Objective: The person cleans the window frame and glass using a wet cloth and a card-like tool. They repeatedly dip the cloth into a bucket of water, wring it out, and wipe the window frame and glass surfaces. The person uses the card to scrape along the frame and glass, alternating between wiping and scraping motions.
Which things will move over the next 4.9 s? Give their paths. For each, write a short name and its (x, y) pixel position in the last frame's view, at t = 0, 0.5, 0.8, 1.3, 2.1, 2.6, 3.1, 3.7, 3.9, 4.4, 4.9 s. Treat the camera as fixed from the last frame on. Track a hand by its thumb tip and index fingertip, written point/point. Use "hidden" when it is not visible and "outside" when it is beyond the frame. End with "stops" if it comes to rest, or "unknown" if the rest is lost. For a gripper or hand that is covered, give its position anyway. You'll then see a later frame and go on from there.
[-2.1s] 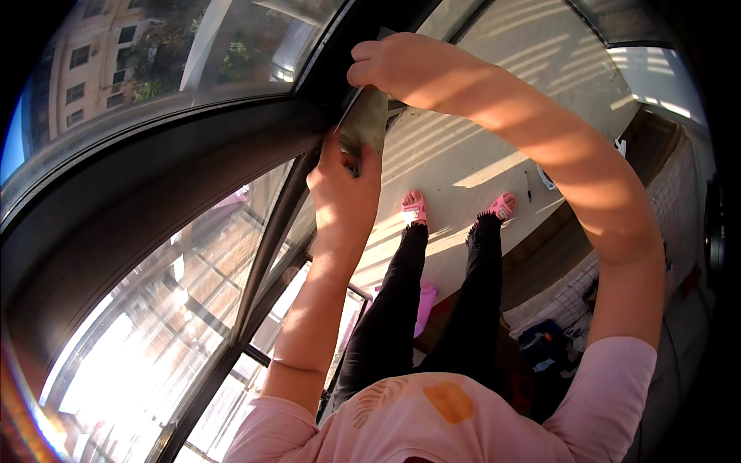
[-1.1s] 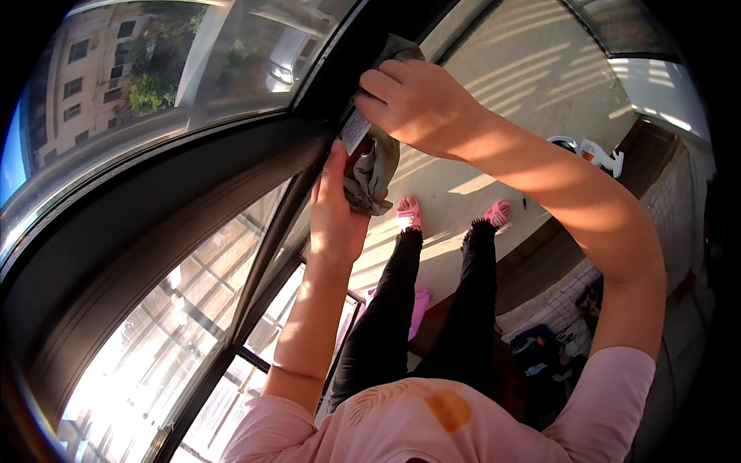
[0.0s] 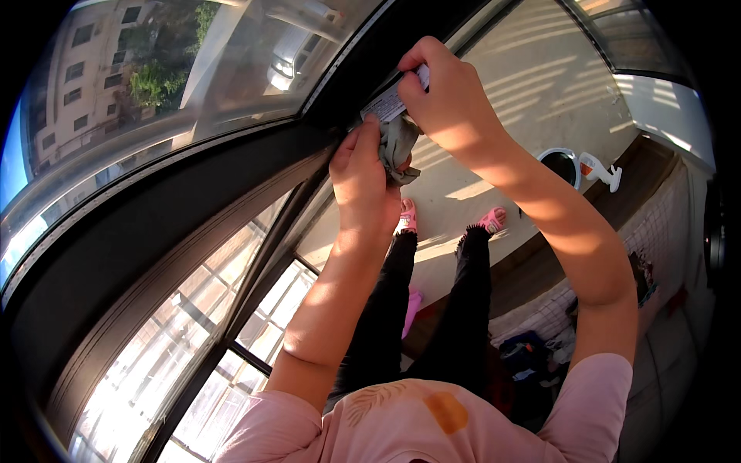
gray-green cloth: (398, 148) (396, 95) (388, 122) (394, 114) (442, 165) (444, 210) (417, 207) (380, 201) (395, 195) (417, 198) (424, 203)
white plastic card with black stripe: (391, 101) (428, 134) (462, 96) (459, 62) (501, 129) (500, 193) (479, 206) (459, 223) (442, 236) (451, 207) (454, 215)
left hand: (373, 120)/(386, 125) (383, 132)/(418, 133) (377, 146)/(386, 141) (393, 133)/(391, 134) (439, 196)/(431, 183) (432, 214)/(430, 204) (416, 225)/(403, 208) (381, 210)/(368, 182) (391, 209)/(386, 186) (411, 221)/(408, 214) (426, 216)/(419, 190)
right hand: (410, 77)/(409, 67) (440, 125)/(447, 93) (483, 107)/(484, 92) (472, 72)/(455, 69) (510, 131)/(490, 124) (506, 198)/(470, 187) (487, 216)/(474, 201) (442, 226)/(439, 214) (426, 233)/(421, 232) (427, 214)/(419, 207) (432, 223)/(429, 208)

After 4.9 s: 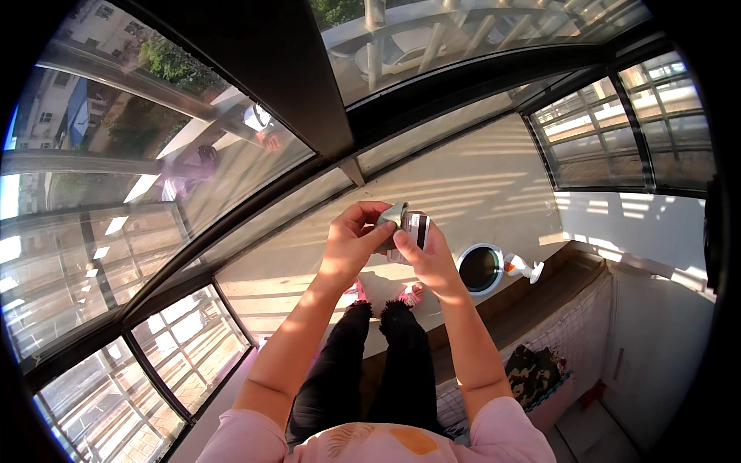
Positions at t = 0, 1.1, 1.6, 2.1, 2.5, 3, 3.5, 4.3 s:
gray-green cloth: (391, 216) (409, 135) (413, 118) (427, 158) (431, 153) (411, 151) (404, 139) (387, 146)
white plastic card with black stripe: (413, 228) hidden hidden hidden hidden (379, 135) stops
left hand: (390, 226)/(389, 206) (407, 131)/(434, 117) (420, 138)/(431, 123) (396, 147)/(406, 131) (404, 150)/(412, 134) (402, 147)/(406, 138) (396, 142)/(405, 136) (398, 138)/(404, 135)
right hand: (397, 227)/(393, 222) (425, 127)/(417, 119) (427, 119)/(427, 111) (388, 141)/(383, 135) (399, 127)/(386, 123) (395, 131)/(385, 123) (398, 135)/(386, 128) (397, 125)/(388, 122)

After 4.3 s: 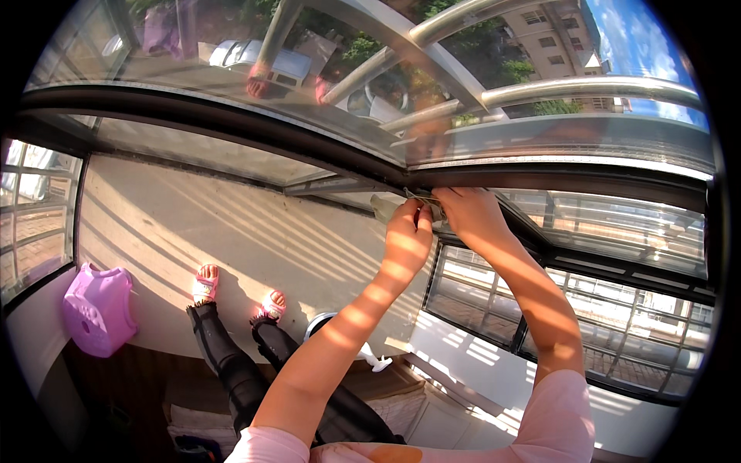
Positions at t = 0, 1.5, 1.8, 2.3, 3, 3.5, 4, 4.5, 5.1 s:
gray-green cloth: (405, 203) (405, 201) (406, 202) (408, 206) (398, 202) (401, 202) (393, 201) (382, 199) (377, 193)
white plastic card with black stripe: (426, 196) (420, 196) (413, 194) (410, 196) (406, 195) (419, 198) (410, 196) (395, 195) (380, 186)
left hand: (424, 207)/(425, 206) (408, 198)/(410, 202) (401, 195)/(403, 198) (394, 192)/(398, 196) (390, 187)/(389, 200) (387, 189)/(387, 201) (383, 185)/(384, 197) (374, 182)/(373, 198) (363, 173)/(362, 187)
right hand: (444, 202)/(440, 193) (439, 198)/(434, 193) (431, 203)/(426, 194) (424, 206)/(421, 195) (424, 207)/(422, 198) (436, 203)/(433, 198) (425, 207)/(422, 198) (415, 212)/(412, 200) (398, 202)/(397, 196)

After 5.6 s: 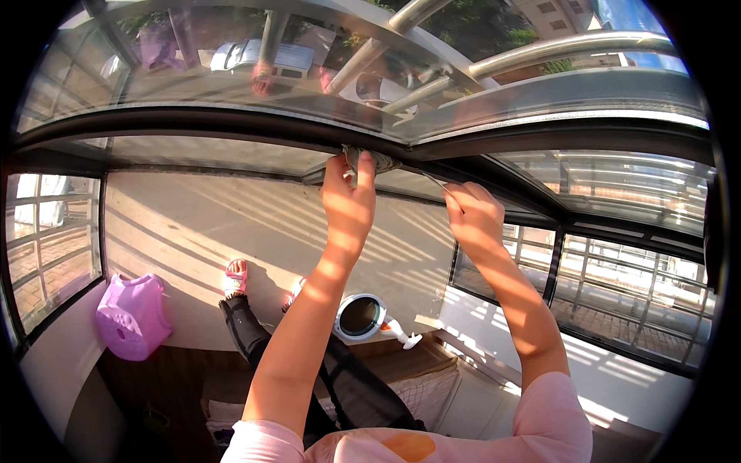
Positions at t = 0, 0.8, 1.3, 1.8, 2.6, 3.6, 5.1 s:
gray-green cloth: (370, 162) (370, 167) (352, 169) (342, 170) (337, 167) (337, 168) (277, 267)
white plastic card with black stripe: (438, 182) (399, 166) (350, 153) (335, 151) (328, 148) (332, 149) (369, 222)
left hand: (367, 159)/(354, 158) (358, 152)/(358, 176) (338, 153)/(342, 169) (322, 152)/(323, 153) (328, 158)/(323, 155) (318, 154)/(318, 150) (264, 268)/(260, 261)
right hand: (446, 199)/(446, 191) (417, 177)/(411, 166) (375, 163)/(366, 154) (364, 162)/(351, 150) (353, 159)/(347, 151) (355, 164)/(353, 159) (364, 229)/(362, 216)

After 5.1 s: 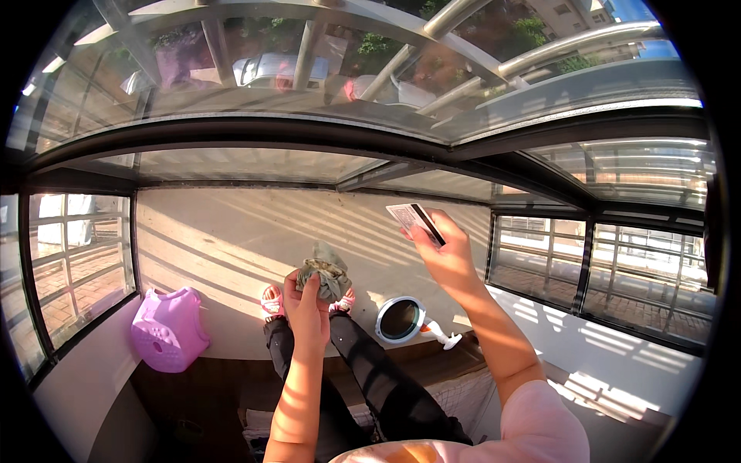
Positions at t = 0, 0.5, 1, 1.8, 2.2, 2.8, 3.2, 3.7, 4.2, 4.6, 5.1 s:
gray-green cloth: (325, 273) (312, 282) (307, 283) (295, 301) (290, 301) (331, 305) (386, 329) (443, 290) (467, 242) (474, 230) (466, 228)
white plastic card with black stripe: (416, 223) (392, 254) (419, 154) (445, 165) (449, 170) (406, 306) (411, 343) (470, 310) (435, 276) (448, 251) (428, 259)
left hand: (312, 275)/(308, 268) (300, 275)/(299, 264) (299, 275)/(297, 264) (288, 295)/(288, 289) (281, 297)/(283, 290) (332, 302)/(331, 290) (387, 331)/(386, 314) (438, 292)/(440, 276) (450, 244)/(468, 244) (464, 235)/(459, 232) (459, 217)/(456, 211)
right hand: (412, 230)/(408, 218) (392, 253)/(386, 242) (435, 171)/(428, 164) (468, 179)/(459, 168) (466, 177)/(455, 166) (405, 305)/(405, 293) (406, 340)/(398, 331) (465, 308)/(461, 298) (439, 268)/(426, 265) (448, 243)/(436, 231) (431, 253)/(420, 247)

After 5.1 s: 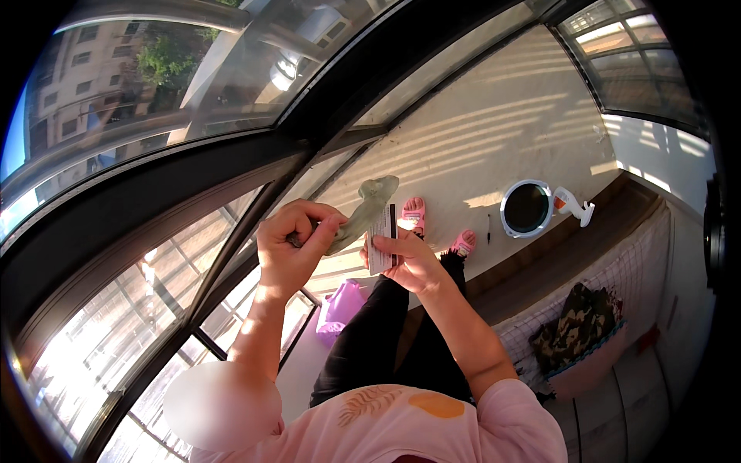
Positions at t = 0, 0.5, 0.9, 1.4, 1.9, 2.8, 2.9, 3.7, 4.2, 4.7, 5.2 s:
gray-green cloth: (361, 214) (372, 218) (359, 207) (318, 192) (318, 186) (322, 196) (326, 189) (349, 205) (360, 222) (374, 187) (326, 185)
white plastic card with black stripe: (383, 238) (387, 243) (391, 223) (340, 164) (332, 162) (336, 157) (340, 152) (396, 197) (369, 284) (372, 269) (355, 220)
left hand: (335, 221)/(303, 243) (348, 249)/(325, 253) (334, 222)/(330, 215) (307, 177)/(320, 177) (307, 174)/(319, 172) (306, 173)/(319, 176) (314, 162)/(327, 165) (349, 190)/(353, 180) (356, 274)/(353, 266) (361, 264)/(357, 255) (332, 213)/(333, 212)
right hand: (379, 234)/(367, 233) (382, 230)/(371, 220) (377, 217)/(374, 207) (335, 156)/(341, 164) (331, 153)/(334, 158) (332, 153)/(333, 163) (339, 147)/(341, 155) (390, 196)/(391, 195) (394, 186)/(394, 164) (397, 170)/(392, 152) (326, 137)/(324, 133)

